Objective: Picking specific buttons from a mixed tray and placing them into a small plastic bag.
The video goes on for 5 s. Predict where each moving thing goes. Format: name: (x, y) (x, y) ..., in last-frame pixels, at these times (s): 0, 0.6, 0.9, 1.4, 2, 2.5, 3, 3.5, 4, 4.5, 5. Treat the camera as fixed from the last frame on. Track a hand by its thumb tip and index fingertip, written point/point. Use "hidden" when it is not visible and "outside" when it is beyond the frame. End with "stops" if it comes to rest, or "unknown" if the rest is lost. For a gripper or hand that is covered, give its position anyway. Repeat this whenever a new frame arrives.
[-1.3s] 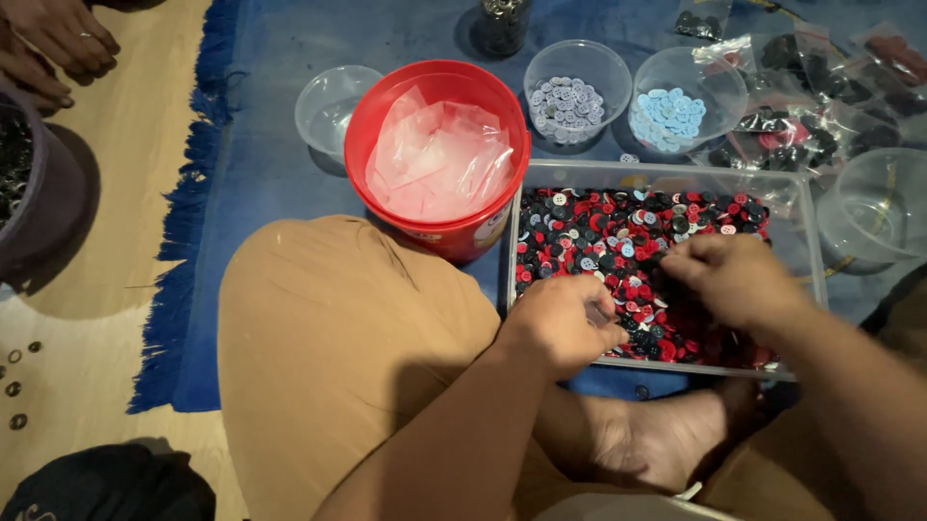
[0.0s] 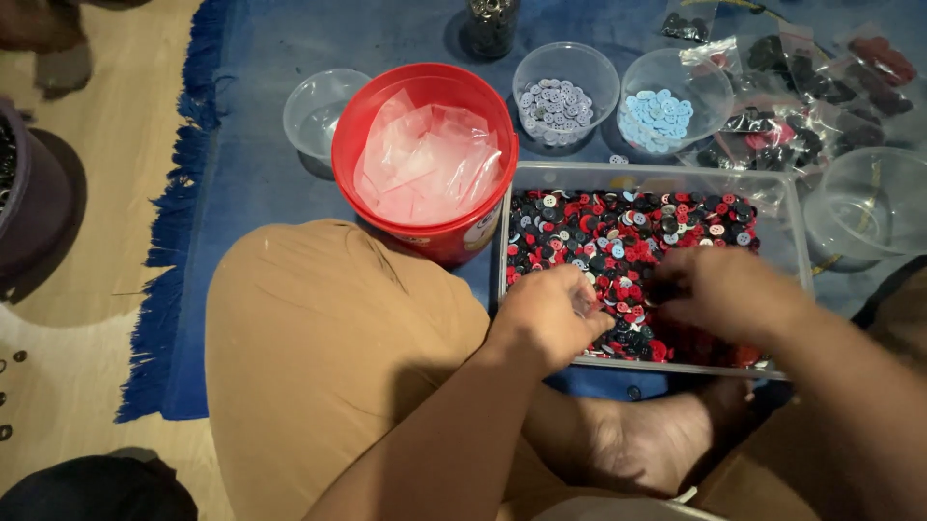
black button: hidden (667, 250) (673, 243) (667, 240) (723, 224) hidden hidden hidden hidden hidden hidden
right hand: (670, 317)/(659, 288) (666, 262)/(666, 260) (673, 256)/(671, 246) (678, 254)/(668, 247) (741, 215)/(723, 209) (691, 264)/(675, 253) (604, 301)/(590, 301) (626, 276)/(612, 266) (626, 321)/(607, 304) (684, 276)/(679, 267) (646, 281)/(640, 276)

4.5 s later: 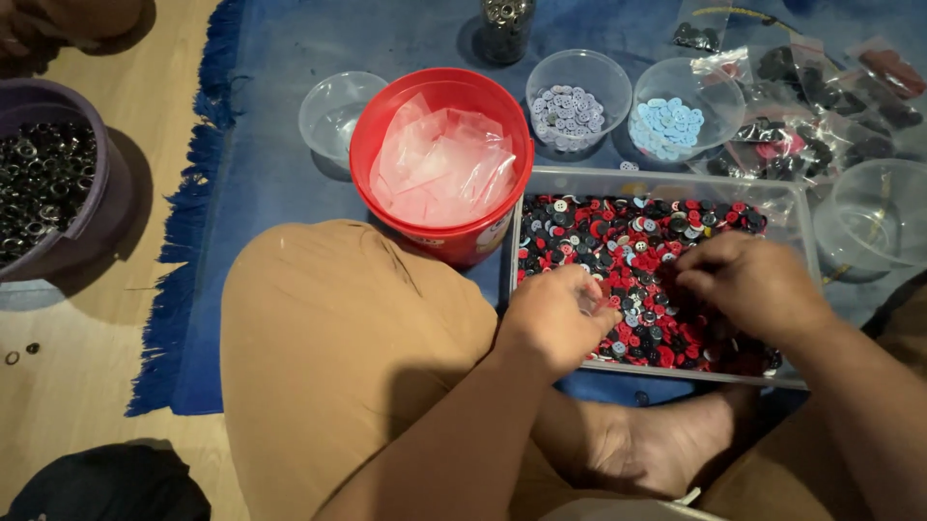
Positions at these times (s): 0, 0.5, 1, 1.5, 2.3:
right hand: (690, 284)/(685, 275) (653, 288)/(647, 284) (688, 275)/(681, 271) (664, 267)/(663, 273) (642, 298)/(642, 287)

